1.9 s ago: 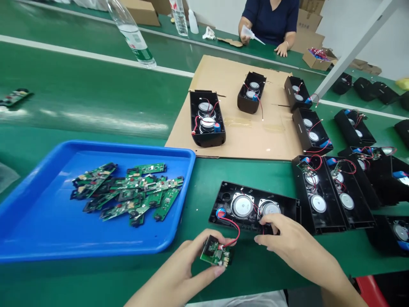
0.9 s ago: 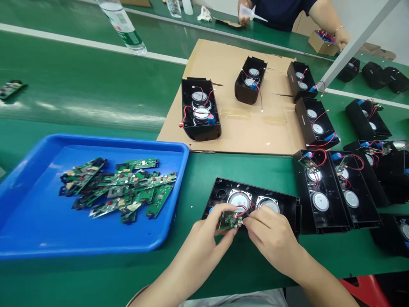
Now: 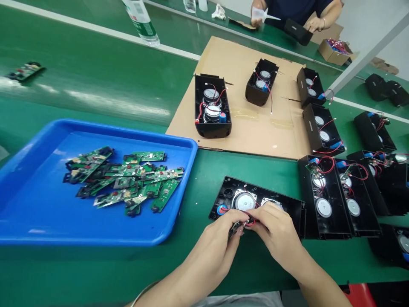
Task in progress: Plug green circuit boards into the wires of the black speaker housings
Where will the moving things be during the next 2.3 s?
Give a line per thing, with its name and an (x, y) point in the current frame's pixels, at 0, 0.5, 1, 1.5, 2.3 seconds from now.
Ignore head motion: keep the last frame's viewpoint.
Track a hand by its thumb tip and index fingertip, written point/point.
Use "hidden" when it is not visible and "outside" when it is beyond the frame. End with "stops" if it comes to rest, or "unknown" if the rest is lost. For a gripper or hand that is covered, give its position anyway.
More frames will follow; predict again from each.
green circuit board: (239, 226) (237, 227) (242, 216) (244, 217) (245, 218)
left hand: (238, 227)/(251, 221) (237, 232)/(243, 220) (244, 223)/(245, 208) (249, 219)/(250, 210) (247, 219)/(253, 211)
right hand: (247, 219)/(242, 221) (265, 210)/(255, 205) (271, 216)/(261, 220) (260, 218)/(255, 232) (261, 218)/(256, 230)

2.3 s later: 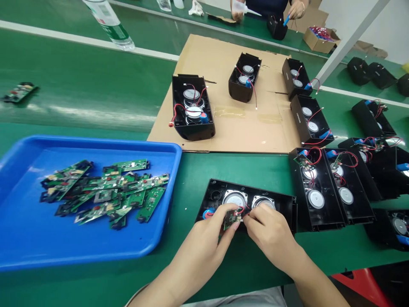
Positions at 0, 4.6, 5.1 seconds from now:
green circuit board: hidden outside (20, 117)
left hand: (234, 219)/(240, 211) (170, 180)/(185, 178) unknown
right hand: (248, 217)/(246, 230) (134, 263)/(133, 269) (204, 218)/(198, 216)

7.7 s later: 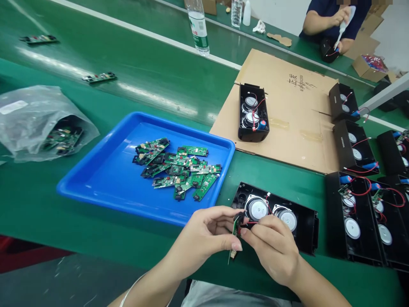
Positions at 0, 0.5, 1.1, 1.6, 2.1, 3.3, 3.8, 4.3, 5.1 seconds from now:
green circuit board: (235, 236) (247, 237) (273, 226) (277, 217) (278, 217) (277, 227) (281, 233) (285, 218) (287, 218)
left hand: (245, 246)/(245, 217) (241, 241)/(237, 220) (262, 231)/(257, 218) (265, 224)/(261, 209) (265, 224)/(262, 212) (264, 232)/(268, 228) (266, 236)/(263, 224) (266, 225)/(260, 209) (267, 222)/(272, 214)
right hand: (251, 238)/(238, 233) (292, 222)/(276, 221) (280, 231)/(274, 238) (277, 226)/(273, 235) (275, 229)/(270, 238) (267, 227)/(264, 225) (276, 207)/(275, 213) (284, 231)/(276, 234) (281, 223)/(275, 231)

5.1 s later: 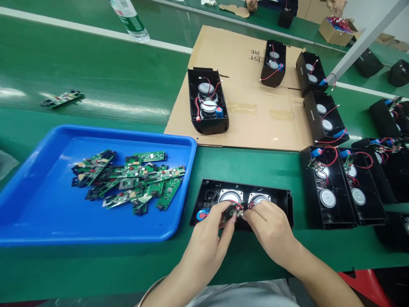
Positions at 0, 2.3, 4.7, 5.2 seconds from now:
black speaker housing: (243, 205) (360, 106) (381, 112) (381, 112)
black speaker housing: (273, 63) (273, 63) (262, 192) (268, 195)
left hand: (231, 217)/(236, 207) (274, 86)/(268, 80) unknown
right hand: (246, 214)/(245, 222) (353, 106)/(364, 105) (258, 216)/(258, 179) (212, 189)/(217, 188)

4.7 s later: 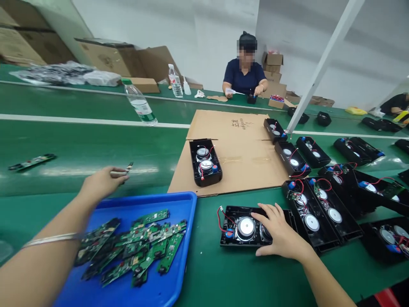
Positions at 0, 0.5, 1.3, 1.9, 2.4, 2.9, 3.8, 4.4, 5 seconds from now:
green circuit board: hidden (184, 247) (197, 246) (189, 251) (191, 248) (199, 253) (206, 253) (213, 254) (202, 262)
right hand: (257, 252)/(250, 216) (213, 234)/(218, 232) (214, 236)/(203, 240) (198, 250)/(194, 255) (203, 251)/(195, 255) (211, 248)/(203, 250) (217, 246)/(210, 251) (220, 255)/(211, 259) (278, 214)/(276, 218)

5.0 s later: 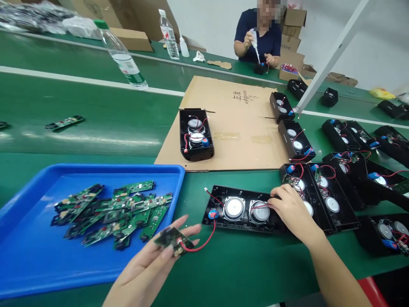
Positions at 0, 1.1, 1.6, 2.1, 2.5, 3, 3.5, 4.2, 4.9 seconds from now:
green circuit board: (174, 241) (218, 252) (215, 255) (214, 255) (215, 254) (216, 253) (218, 255) (203, 246) (217, 254)
left hand: (176, 241)/(185, 223) (225, 259)/(223, 251) (222, 263)/(221, 254) (220, 263)/(223, 254) (221, 259)/(221, 253) (223, 258)/(222, 253) (225, 260)/(222, 253) (217, 246)/(209, 238) (223, 254)/(232, 237)
right hand: (271, 200)/(268, 203) (259, 208)/(256, 210) (210, 189)/(204, 188) (228, 221)/(223, 226) (243, 211)/(239, 212) (250, 221)/(249, 224) (252, 216)/(251, 220) unknown

